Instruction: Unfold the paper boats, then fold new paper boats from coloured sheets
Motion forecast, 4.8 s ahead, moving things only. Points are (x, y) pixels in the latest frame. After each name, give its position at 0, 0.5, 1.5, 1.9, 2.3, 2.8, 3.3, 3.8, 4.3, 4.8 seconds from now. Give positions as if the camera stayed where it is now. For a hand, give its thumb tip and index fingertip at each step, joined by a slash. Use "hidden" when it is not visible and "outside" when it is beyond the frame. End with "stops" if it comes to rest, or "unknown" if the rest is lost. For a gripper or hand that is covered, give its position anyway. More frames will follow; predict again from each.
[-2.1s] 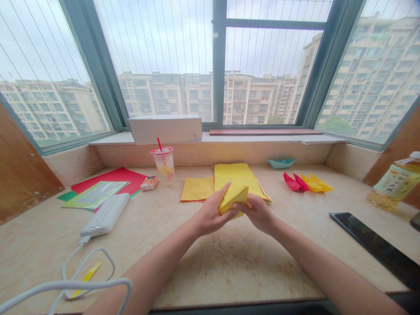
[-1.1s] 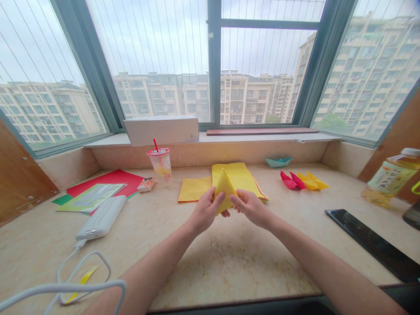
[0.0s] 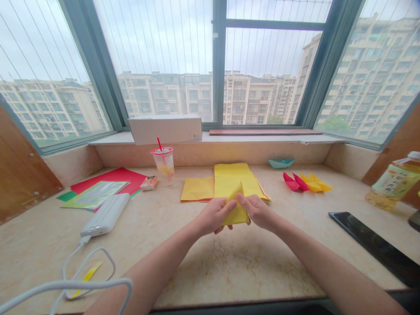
yellow folded paper boat: (237, 207) (240, 216) (238, 210) (237, 206) (237, 205) (238, 203) (236, 198) (235, 198) (233, 207) (229, 197)
left hand: (238, 201)/(238, 216) (242, 209)/(240, 218) (238, 209)/(234, 207) unknown
right hand: (238, 196)/(240, 219) (240, 192)/(250, 211) (247, 190)/(232, 203) (243, 193)/(230, 200) (242, 193)/(231, 199) (240, 190)/(237, 201) (239, 194)/(238, 195) (238, 195)/(243, 193) (235, 199)/(233, 198) (237, 202)/(227, 196)

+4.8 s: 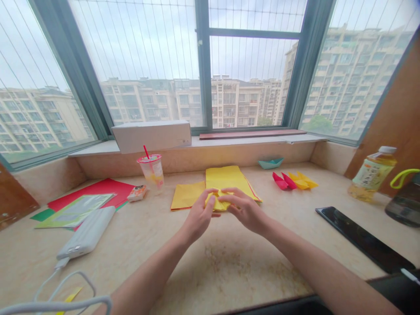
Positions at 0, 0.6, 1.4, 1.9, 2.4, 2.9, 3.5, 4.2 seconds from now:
yellow folded paper boat: (219, 202) (225, 215) (222, 195) (233, 200) (233, 211) (228, 194) stops
left hand: (216, 196)/(219, 192) (228, 210)/(226, 210) (209, 195)/(208, 192) (221, 210)/(224, 202) (240, 232)/(236, 222) (226, 205)/(227, 207) (232, 212)/(230, 217) (234, 217)/(236, 219)
right hand: (227, 207)/(217, 202) (226, 203)/(233, 212) (246, 180)/(240, 181) (260, 174)/(254, 176) (246, 188)/(242, 187) (230, 196)/(224, 190) (233, 192)/(223, 199) (240, 188)/(228, 196)

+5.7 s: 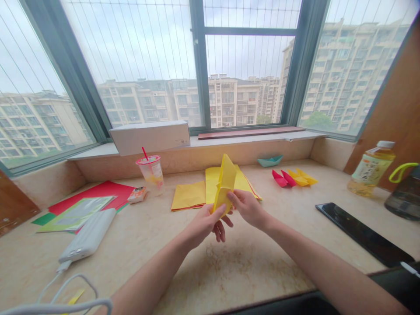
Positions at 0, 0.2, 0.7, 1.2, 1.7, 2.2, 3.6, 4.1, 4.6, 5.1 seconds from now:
yellow folded paper boat: (224, 185) (221, 185) (219, 184) (216, 184) (213, 188) (215, 185) (232, 187) (223, 192) (220, 201) (224, 198)
left hand: (228, 206)/(231, 216) (224, 201)/(225, 219) (222, 199)/(224, 221) (221, 198)/(215, 192) (223, 201)/(227, 204) (223, 200)/(226, 206) (228, 211)/(220, 222) (210, 204)/(202, 210) (212, 209)/(205, 213) (216, 204)/(214, 202)
right hand: (228, 194)/(227, 206) (225, 199)/(228, 214) (222, 203)/(224, 216) (221, 203)/(228, 212) (226, 198)/(228, 213) (228, 199)/(226, 213) (237, 187)/(229, 191) (247, 176)/(247, 166) (232, 204)/(228, 202) (236, 200)/(232, 201)

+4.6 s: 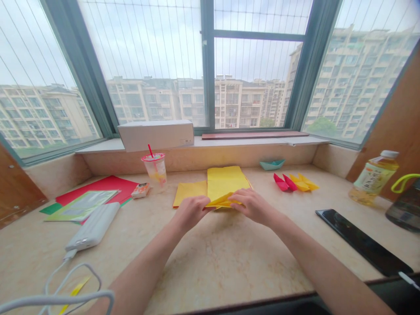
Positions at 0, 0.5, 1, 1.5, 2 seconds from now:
yellow folded paper boat: (221, 200) (225, 198) (241, 171) (273, 167) (274, 168)
left hand: (213, 208)/(206, 211) (217, 203)/(215, 201) (210, 197)/(205, 209) (218, 205)/(211, 218) (219, 208)/(212, 221)
right hand: (233, 204)/(229, 202) (237, 200)/(233, 201) (253, 171)/(249, 172) (282, 164)/(279, 164) (281, 164)/(279, 165)

